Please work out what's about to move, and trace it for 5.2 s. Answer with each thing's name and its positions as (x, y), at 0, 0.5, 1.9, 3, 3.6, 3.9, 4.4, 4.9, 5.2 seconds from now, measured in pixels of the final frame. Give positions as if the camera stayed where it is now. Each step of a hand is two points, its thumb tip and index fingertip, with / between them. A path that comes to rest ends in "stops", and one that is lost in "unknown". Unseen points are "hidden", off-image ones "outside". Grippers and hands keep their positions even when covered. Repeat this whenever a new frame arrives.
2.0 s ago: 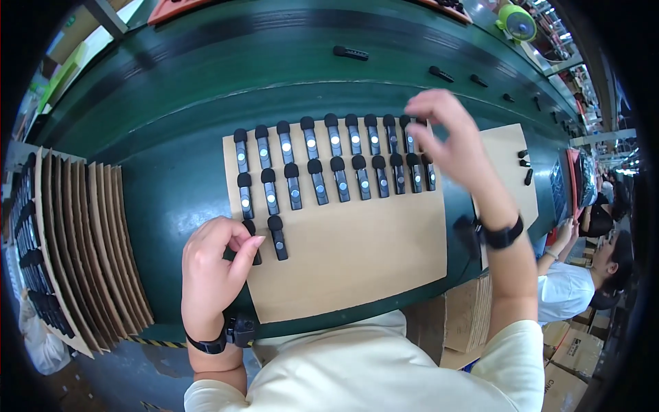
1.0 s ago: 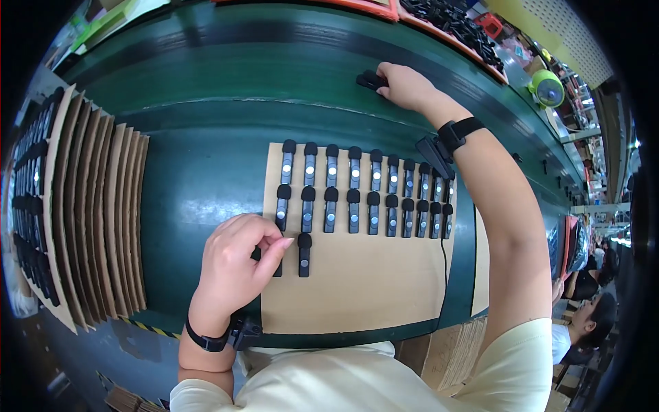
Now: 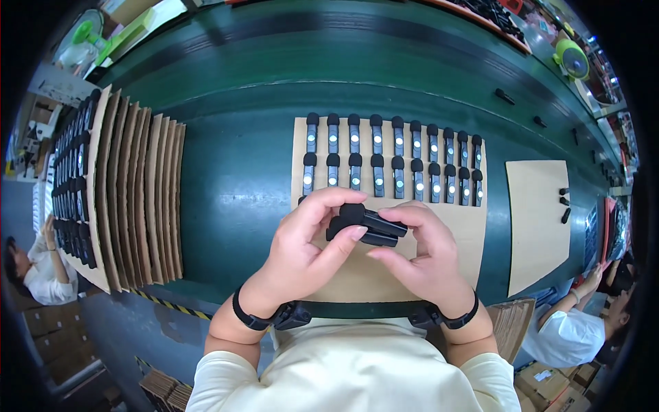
black wireless microphone: (364, 235) (369, 240) (356, 225) (360, 245) (354, 230) (357, 223) (354, 214) stops
black wireless microphone: (373, 219) (375, 223) (381, 234) (379, 245) (412, 227) (412, 226) (405, 226) (385, 229) (391, 235)
left hand: (358, 232)/(360, 194) (363, 239)/(361, 201) (357, 240)/(352, 208) (359, 238)/(364, 208) (342, 239)/(350, 225) (348, 251)/(359, 244) (348, 246)/(358, 235) (370, 246)/(365, 207) (377, 248)/(372, 209)
right hand: (372, 255)/(381, 213) (369, 253)/(381, 215) (376, 256)/(391, 228) (383, 239)/(375, 209) (418, 213)/(413, 191) (422, 213)/(417, 190) (416, 213)/(413, 190) (398, 250)/(419, 220) (397, 264)/(421, 234)

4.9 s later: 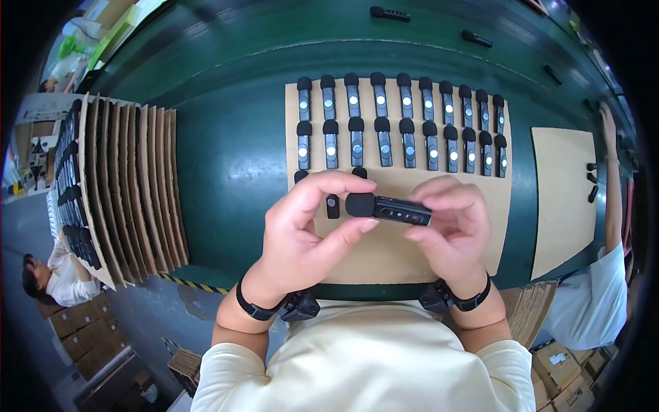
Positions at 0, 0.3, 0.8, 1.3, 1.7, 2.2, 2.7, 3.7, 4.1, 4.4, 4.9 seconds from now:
black wireless microphone: (388, 209) (393, 216) (401, 223) (193, 62) hidden hidden hidden hidden hidden hidden hidden
black wireless microphone: (390, 14) (390, 14) (390, 14) (390, 14) (390, 14) (390, 14) (390, 14) (283, 3) (418, 179) (419, 174) (423, 185)
black wireless microphone: (477, 39) (477, 39) (477, 39) (477, 39) (477, 39) (477, 39) (477, 39) (477, 39) (477, 39) (477, 39) outside
left hand: (372, 228)/(362, 183) (377, 233)/(369, 187) (387, 245)/(380, 208) (150, 113)/(117, 86) unknown
right hand: (405, 233)/(429, 198) (403, 249)/(431, 216) (412, 250)/(440, 215) (418, 206)/(432, 176) (410, 176)/(417, 158) (406, 166)/(409, 154) (405, 174)/(407, 164) (408, 196)/(408, 180) (405, 195)/(414, 164) (406, 191)/(416, 163) (406, 199)/(418, 174)

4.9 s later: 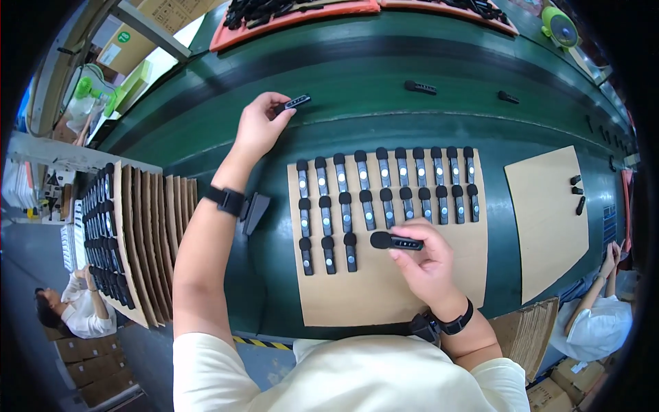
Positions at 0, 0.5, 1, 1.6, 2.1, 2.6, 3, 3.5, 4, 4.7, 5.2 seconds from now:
black wireless microphone: (396, 242) (396, 245) (405, 259) (401, 265) (396, 264) (376, 265) (383, 266) (397, 253) (395, 246) (390, 243) (390, 243)
black wireless microphone: (292, 104) (316, 248) (334, 264) (333, 268) (334, 266) (351, 268) (358, 269) (372, 252) (372, 244) stops
black wireless microphone: (420, 89) (420, 89) (420, 89) (420, 89) (420, 89) (420, 89) (420, 89) (420, 89) (420, 89) (420, 89) (256, 113)
black wireless microphone: (508, 98) (508, 98) (508, 98) (508, 98) (508, 98) (508, 98) (508, 98) (508, 98) (508, 98) (508, 98) (386, 89)
left hand: (291, 118)/(285, 103) (315, 253)/(305, 234) (339, 273)/(333, 253) (338, 278)/(331, 260) (340, 275)/(340, 257) (348, 276)/(353, 260) (358, 277)/(363, 261) (374, 291)/(378, 276) (373, 281)/(380, 271) (265, 133)/(261, 120) (263, 114)/(259, 105)
right hand: (387, 254)/(393, 233) (387, 259)/(392, 238) (388, 270)/(391, 248) (386, 275)/(388, 254) (391, 273)/(393, 250) (382, 275)/(369, 257) (385, 277)/(382, 256) (407, 277)/(403, 268) (407, 276)/(398, 266) (418, 148)/(408, 124) (386, 91)/(385, 80)

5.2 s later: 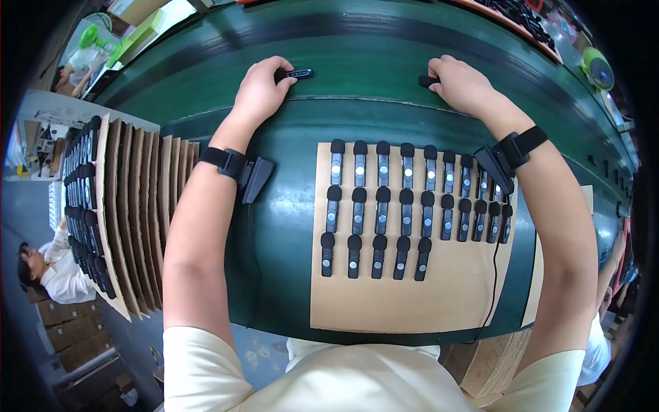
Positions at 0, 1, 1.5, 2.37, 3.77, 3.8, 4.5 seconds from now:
black wireless microphone: (293, 74) (399, 278) (399, 288) (403, 287) (448, 264) stops
black wireless microphone: (431, 81) (471, 288) (467, 295) (465, 295) (465, 271) (464, 272) (465, 260)
left hand: (292, 79)/(288, 67) (385, 279)/(389, 259) (387, 290)/(392, 273) (389, 286)/(401, 268) (431, 298)/(444, 285) (430, 299)/(443, 286) (431, 293)/(444, 286)
right hand: (435, 84)/(436, 72) (438, 282)/(451, 262) (438, 292)/(448, 276) (447, 296)/(459, 277) (459, 289)/(463, 285) (458, 291)/(461, 286) (498, 250)/(505, 233)

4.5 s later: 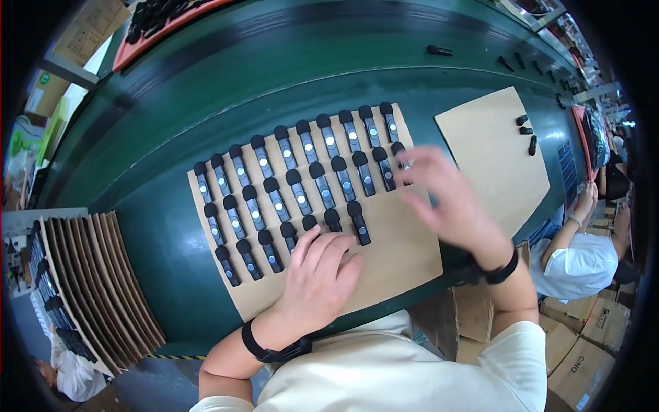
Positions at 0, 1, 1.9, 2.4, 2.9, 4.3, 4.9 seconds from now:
black wireless microphone: (440, 50) (333, 215) (335, 289) (388, 223) (384, 214) (383, 231) (383, 231)
left hand: (350, 268)/(358, 257) (316, 264)/(308, 236) (328, 283)/(324, 268) (312, 272)/(311, 260) (298, 268)/(298, 258) outside unknown
right hand: (409, 196)/(403, 175) (376, 204)/(367, 175) (348, 278)/(348, 257) (404, 240)/(402, 234) (395, 238)/(390, 229) unknown

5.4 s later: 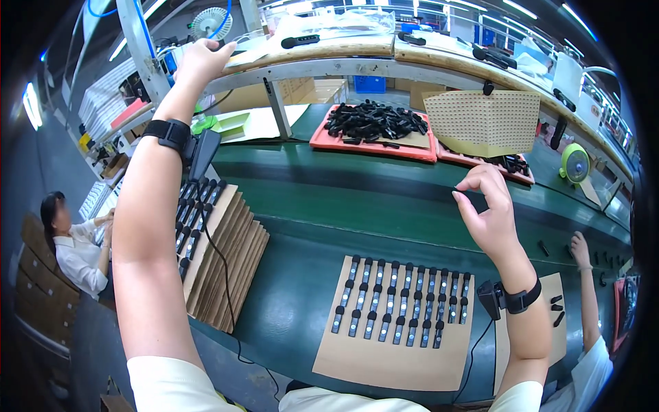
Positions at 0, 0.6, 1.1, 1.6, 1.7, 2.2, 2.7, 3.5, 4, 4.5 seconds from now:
black wireless microphone: (229, 48) (368, 224) (394, 310) (391, 310) (391, 311) (393, 310) (391, 292) (434, 41) hidden hidden
black wireless microphone: (543, 248) (543, 248) (543, 248) (543, 248) (543, 248) (543, 248) (543, 248) (543, 248) (543, 248) (421, 230)
black wireless microphone: hidden (509, 244) (509, 244) (509, 244) (509, 244) (509, 244) (509, 244) (509, 244) (509, 244) (486, 237)
small round red-marked sticker: hidden (446, 281) (421, 298) (399, 312) (398, 313) (400, 310) (398, 293) hidden hidden hidden
left hand: (228, 42)/(213, 43) (338, 217)/(340, 204) (376, 315)/(383, 301) (375, 316)/(383, 304) (374, 318)/(384, 306) (374, 316)/(384, 303) (373, 299)/(381, 284) (315, 270)/(314, 261) (379, 225)/(378, 218) (412, 226)/(416, 216)
right hand: (462, 195)/(468, 190) (446, 283)/(454, 273) (410, 317)/(413, 312) (405, 318)/(408, 310) (405, 318)/(408, 311) (409, 313)/(413, 297) (414, 296)/(406, 284) (448, 33)/(445, 27) (502, 189)/(495, 180) (487, 243)/(491, 234)

